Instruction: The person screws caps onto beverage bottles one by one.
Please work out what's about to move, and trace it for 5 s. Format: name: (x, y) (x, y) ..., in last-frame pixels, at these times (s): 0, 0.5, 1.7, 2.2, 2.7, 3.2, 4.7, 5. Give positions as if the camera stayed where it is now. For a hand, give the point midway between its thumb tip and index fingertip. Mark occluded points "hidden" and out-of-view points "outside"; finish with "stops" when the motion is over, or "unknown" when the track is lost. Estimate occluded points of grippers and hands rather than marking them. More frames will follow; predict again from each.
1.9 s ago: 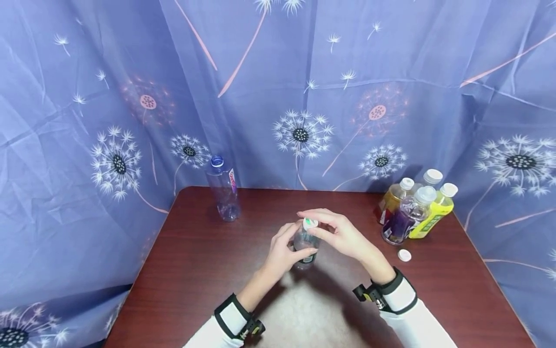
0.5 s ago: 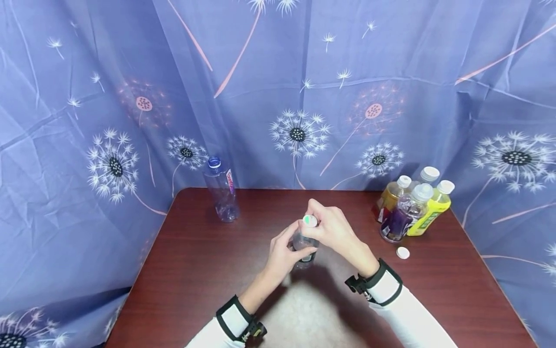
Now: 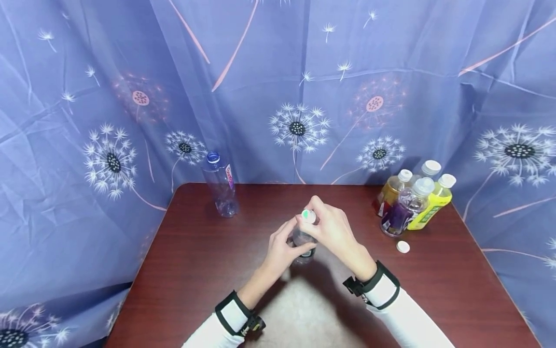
clear bottle with green label: (304, 242) (304, 242) (331, 229) (361, 213) (376, 204) (380, 202) stops
white cap with green mark: (308, 216) (308, 218) (340, 204) (373, 189) (389, 180) (394, 177) stops
left hand: (313, 231) (312, 230) (299, 230) (293, 229) (284, 228) (281, 230) (235, 193) (210, 176)
right hand: (307, 218) (307, 221) (341, 220) (373, 205) (388, 195) (395, 192) (336, 234) (340, 237)

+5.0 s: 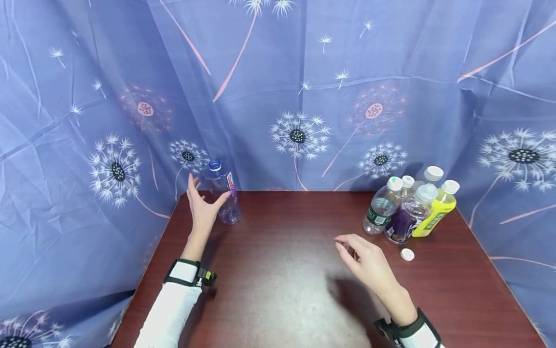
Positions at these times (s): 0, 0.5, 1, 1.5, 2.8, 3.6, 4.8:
purple-tinted bottle with pink label: (223, 193) (224, 196) (241, 212) (266, 229) (304, 246) stops
white bottle cap: (407, 254) (407, 254) (407, 254) (407, 254) (404, 255) (388, 238) (306, 218)
left hand: (212, 183) (226, 190) (244, 207) (269, 224) (308, 240) stops
right hand: (341, 244) (346, 244) (340, 247) (346, 248) (403, 253) (386, 238) (307, 219)

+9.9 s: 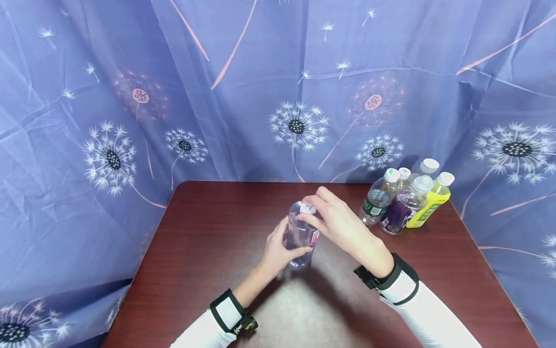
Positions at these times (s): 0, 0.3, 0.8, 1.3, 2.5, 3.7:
purple-tinted bottle with pink label: (301, 236) (302, 237) (304, 237) (304, 236) (390, 224) (394, 220)
white bottle cap: (307, 208) (307, 210) (307, 210) (307, 209) (409, 196) (413, 190)
left hand: (306, 230) (303, 236) (303, 240) (302, 241) (281, 232) (271, 227)
right hand: (303, 213) (305, 213) (310, 218) (311, 237) (397, 226) (418, 221)

